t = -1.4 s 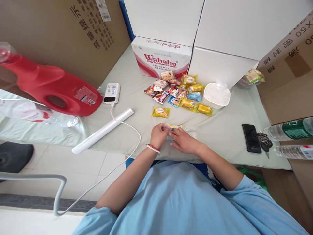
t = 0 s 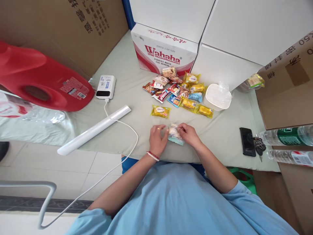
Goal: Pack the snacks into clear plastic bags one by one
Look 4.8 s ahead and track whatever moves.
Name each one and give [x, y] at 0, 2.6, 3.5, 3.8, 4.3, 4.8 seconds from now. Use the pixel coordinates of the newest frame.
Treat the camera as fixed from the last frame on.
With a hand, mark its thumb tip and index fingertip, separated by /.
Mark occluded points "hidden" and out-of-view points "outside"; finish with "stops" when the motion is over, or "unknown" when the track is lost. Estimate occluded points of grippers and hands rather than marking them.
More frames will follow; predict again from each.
plastic-wrapped yellow and teal snack bundle: [175, 134] [263, 76] stops
clear plastic bag: [224, 87] [224, 87] [206, 110] [178, 136] [176, 129] [172, 135]
left hand: [168, 130]/[167, 128] [157, 142]/[162, 138] [162, 138]/[166, 138] [177, 133]/[174, 134] [171, 131]/[167, 135] [160, 128]/[156, 131]
right hand: [178, 129]/[177, 131] [259, 82]/[252, 83] [204, 111]/[203, 111] [173, 136]/[175, 137] [187, 127]/[185, 129] [185, 145]/[184, 145]

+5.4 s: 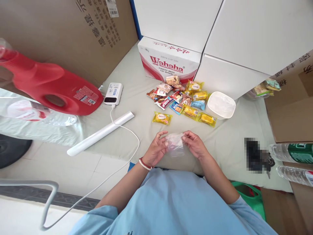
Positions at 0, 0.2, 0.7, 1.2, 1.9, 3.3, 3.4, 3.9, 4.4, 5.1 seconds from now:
clear plastic bag: [175, 143] [178, 143] [179, 141] [182, 150] [180, 141] [174, 148] [175, 142] [170, 141] [179, 146] [186, 159]
left hand: [169, 142]/[168, 134] [172, 145]/[169, 140] [165, 136]/[163, 139] [177, 145]/[177, 146] [165, 129]/[166, 135] [167, 139]/[169, 141] [157, 134]/[166, 134] [169, 140]/[167, 141] [165, 137]/[161, 142] [164, 165]/[164, 167]
right hand: [182, 138]/[183, 138] [187, 138]/[188, 138] [192, 139]/[193, 140] [192, 141]/[192, 139] [193, 137]/[194, 138] [184, 141]/[183, 139] [186, 138]/[187, 139] [183, 140]/[186, 142] [196, 143]/[194, 144] [204, 141]/[203, 139]

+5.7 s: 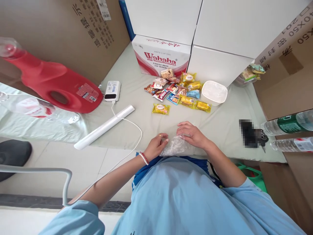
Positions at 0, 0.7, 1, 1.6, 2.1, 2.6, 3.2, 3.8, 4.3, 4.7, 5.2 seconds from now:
clear plastic bag: [175, 146] [177, 132] [179, 133] [179, 133] [184, 134] [181, 134] stops
brown snack packet: [150, 89] [150, 89] [150, 89] [150, 89] [150, 89] [150, 89] [150, 89] [150, 89] [154, 88] [185, 135] [179, 130]
left hand: [169, 140]/[169, 138] [162, 129]/[157, 126] [162, 132]/[158, 133] [160, 136]/[155, 132] [174, 129]/[176, 122] [166, 127]/[166, 118] [167, 128]/[166, 119] [166, 128]/[166, 119] [170, 131]/[166, 119] stops
right hand: [179, 137]/[177, 138] [196, 139]/[192, 141] [197, 143]/[192, 144] [201, 140]/[197, 142] [206, 142]/[201, 144] [201, 140]/[203, 132] [177, 102]/[172, 97] [162, 98]/[160, 95] [158, 92]/[157, 91] [181, 131]/[180, 134] [183, 106]/[182, 107]

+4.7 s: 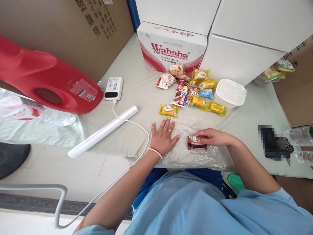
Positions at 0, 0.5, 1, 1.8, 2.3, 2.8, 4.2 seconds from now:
brown snack packet: [197, 143] [190, 136] [190, 136] [190, 136] [190, 136] hidden hidden
pink and red snack packet: [182, 87] [182, 87] [178, 91] [198, 120] [192, 133] [188, 135] [190, 139]
left hand: [179, 136]/[174, 122] [178, 136]/[174, 122] [178, 135]/[174, 122] [178, 136]/[175, 122] [178, 135]/[175, 122] [178, 135]/[175, 122] [166, 155]/[169, 156]
right hand: [195, 140]/[192, 142] [195, 108]/[193, 110] [177, 93]/[178, 91] [204, 115]/[205, 109] [195, 139]/[194, 127] [191, 141]/[186, 129] [217, 162]/[211, 161]

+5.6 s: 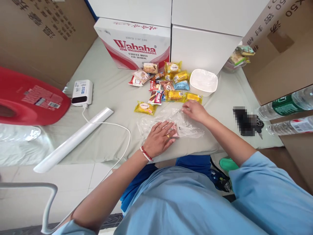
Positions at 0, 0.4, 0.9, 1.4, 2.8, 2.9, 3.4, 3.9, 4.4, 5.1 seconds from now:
clear plastic bag: [172, 126] [173, 127] [160, 131] [156, 136] [173, 128] [174, 128] [177, 130] [173, 131] [162, 130] [160, 130]
pink and red snack packet: [174, 131] [174, 131] [168, 132] [164, 133] [168, 128] [168, 128] [168, 129] [169, 129] [165, 128] [165, 127]
left hand: [173, 139]/[177, 131] [171, 136]/[175, 130] [163, 140]/[170, 137] [155, 123]/[148, 119] [164, 138]/[165, 128] [164, 139]/[165, 127] [165, 142]/[174, 129] [168, 143]/[176, 131] [171, 142]/[173, 135] [161, 130]/[158, 129]
right hand: [182, 111]/[183, 110] [167, 111]/[168, 110] [172, 136]/[164, 136] [172, 140]/[163, 141] [190, 133]/[189, 133] [195, 128]/[193, 129] [194, 122]/[190, 123] [187, 127]/[189, 127] [168, 126]/[169, 128] [165, 126]/[166, 128]

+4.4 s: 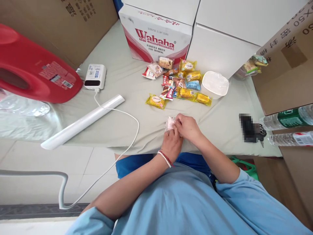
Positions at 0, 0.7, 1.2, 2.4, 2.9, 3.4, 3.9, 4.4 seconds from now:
clear plastic bag: [172, 124] [170, 124] [180, 126] hidden [230, 82] stops
brown snack packet: hidden hidden [180, 125] hidden [230, 82] stops
clear plastic bag: hidden hidden hidden hidden hidden [212, 80] [182, 128] [182, 126]
left hand: [177, 137]/[179, 132] [169, 124]/[166, 124] [184, 147]/[188, 139] [148, 136]/[153, 132] [149, 136]/[153, 132] [152, 135]/[154, 132] [178, 128]/[174, 129] [169, 126]/[165, 127]
right hand: [177, 121]/[177, 123] [175, 121]/[175, 123] [188, 129]/[186, 129] unknown

